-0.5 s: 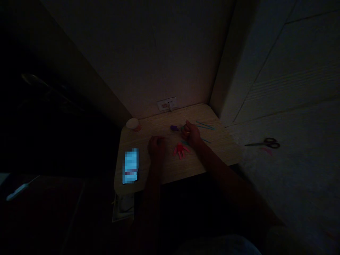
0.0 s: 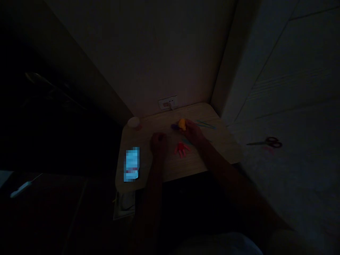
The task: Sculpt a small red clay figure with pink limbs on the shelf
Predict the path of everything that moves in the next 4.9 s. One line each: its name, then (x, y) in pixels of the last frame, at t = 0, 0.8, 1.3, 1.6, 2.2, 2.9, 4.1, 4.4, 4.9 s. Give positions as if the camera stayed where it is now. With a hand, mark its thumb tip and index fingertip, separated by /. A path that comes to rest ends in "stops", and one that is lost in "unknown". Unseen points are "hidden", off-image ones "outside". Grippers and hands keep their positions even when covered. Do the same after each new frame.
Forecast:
orange-yellow clay lump: (182, 124) (188, 131) (190, 130) (191, 129) (183, 129) (187, 132) stops
right hand: (183, 122)/(182, 121) (185, 122)/(188, 127) (189, 116)/(194, 131) (189, 116)/(192, 129) (180, 125)/(180, 125) (182, 123)/(184, 129) (182, 124)/(183, 125) (180, 127)/(183, 128) (186, 119)/(191, 132)

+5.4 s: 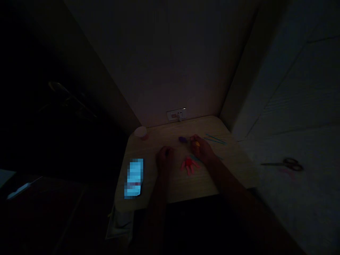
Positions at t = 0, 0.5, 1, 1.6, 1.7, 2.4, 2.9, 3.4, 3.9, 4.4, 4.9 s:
right hand: (193, 135)/(192, 140) (190, 138)/(190, 137) (201, 131)/(205, 147) (198, 134)/(205, 146) (198, 134)/(205, 146) (197, 136)/(198, 138) (196, 134)/(196, 135) (196, 133)/(199, 140) (203, 129)/(206, 145) (194, 136)/(195, 134) (195, 133)/(194, 137)

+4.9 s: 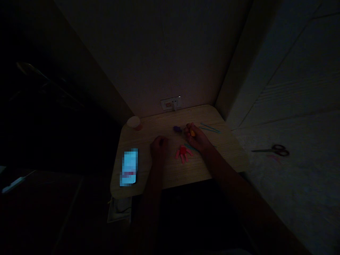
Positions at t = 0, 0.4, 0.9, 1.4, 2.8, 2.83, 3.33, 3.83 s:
right hand: (189, 122)/(188, 126) (188, 124)/(185, 129) (187, 125)/(184, 127) (196, 117)/(184, 123) (183, 128)/(182, 125) (183, 128)/(182, 125) (184, 129)/(184, 125) (186, 126)/(185, 126)

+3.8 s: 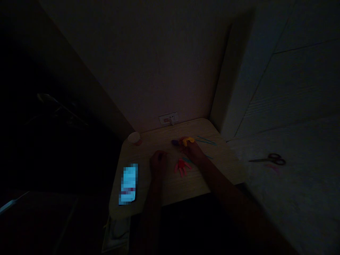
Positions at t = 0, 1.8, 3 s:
orange-yellow clay lump: (188, 141) hidden (181, 153)
left hand: (165, 153)/(166, 155) (165, 154)/(166, 155) (178, 157)/(174, 155)

